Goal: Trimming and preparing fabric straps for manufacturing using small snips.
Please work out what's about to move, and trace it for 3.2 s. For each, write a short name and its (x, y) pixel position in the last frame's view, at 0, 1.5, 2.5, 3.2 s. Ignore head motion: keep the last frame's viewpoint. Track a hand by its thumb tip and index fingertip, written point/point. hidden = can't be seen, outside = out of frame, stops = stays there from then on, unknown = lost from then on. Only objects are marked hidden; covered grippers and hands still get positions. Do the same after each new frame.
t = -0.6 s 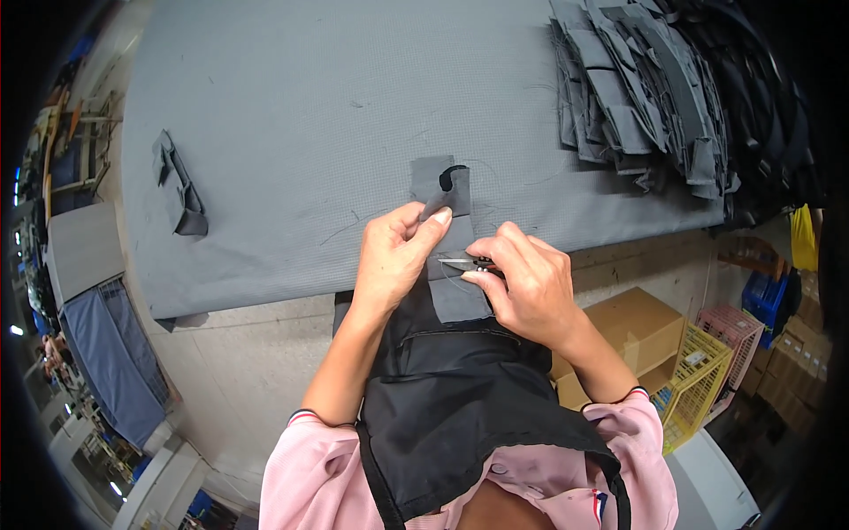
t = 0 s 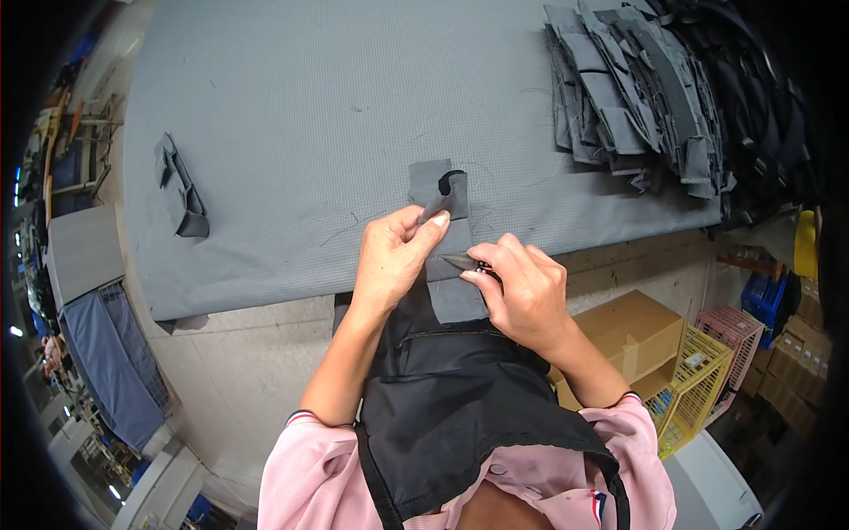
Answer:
small thread snips with orange handle: (470, 265) (616, 168) (492, 209) (503, 99)
gray fabric strap: (447, 233) (180, 190) stops
gray fabric strap: hidden hidden (451, 145) (466, 105)
left hand: (443, 216)/(423, 244) (299, 153)/(289, 124) (473, 172)/(444, 123) (406, 229)/(395, 199)
right hand: (472, 272)/(479, 254) (599, 101)/(629, 56) (451, 194)/(471, 138) (506, 118)/(515, 70)

